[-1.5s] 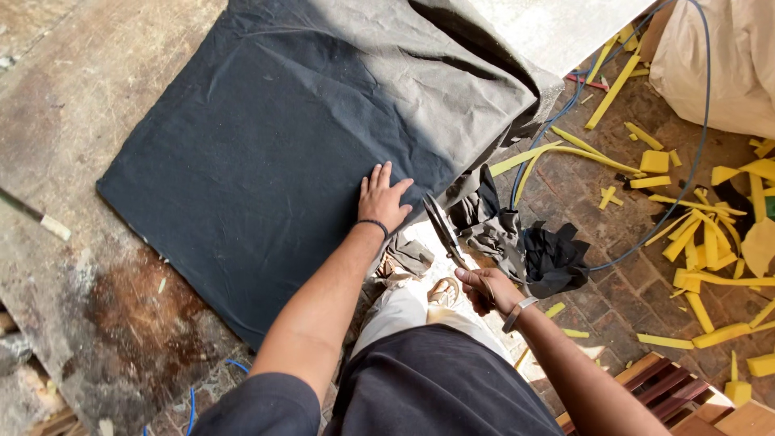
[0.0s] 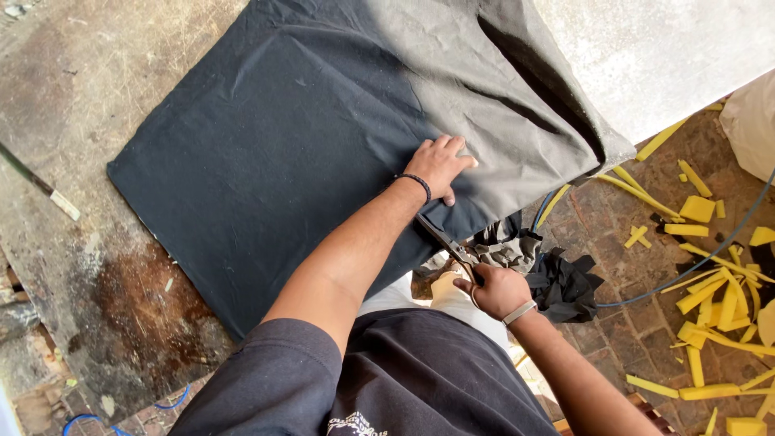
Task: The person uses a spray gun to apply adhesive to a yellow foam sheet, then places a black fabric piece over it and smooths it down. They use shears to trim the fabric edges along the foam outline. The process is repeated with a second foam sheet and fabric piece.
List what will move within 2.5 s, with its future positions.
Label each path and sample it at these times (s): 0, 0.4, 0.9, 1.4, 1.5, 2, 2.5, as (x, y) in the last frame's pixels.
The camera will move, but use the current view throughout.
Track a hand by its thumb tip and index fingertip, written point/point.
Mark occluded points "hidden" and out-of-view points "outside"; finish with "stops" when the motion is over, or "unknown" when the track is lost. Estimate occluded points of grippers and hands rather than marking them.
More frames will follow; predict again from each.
large metal shears: (455, 252) (403, 189) (384, 159) (368, 138) (369, 136) (361, 117) (293, 36)
large black fabric piece: (357, 139) (350, 130) (334, 122) (328, 124) (327, 125) (313, 119) (281, 104)
left hand: (452, 202)/(469, 168) (463, 197)/(465, 189) (439, 142)/(451, 126) (426, 116)/(427, 122) (424, 115)/(426, 121) (423, 109)/(427, 113) (442, 74)/(448, 69)
right hand: (452, 279)/(474, 277) (416, 230)/(432, 230) (388, 206)/(416, 210) (381, 185)/(398, 185) (383, 184)/(398, 184) (365, 156)/(375, 140) (286, 65)/(323, 78)

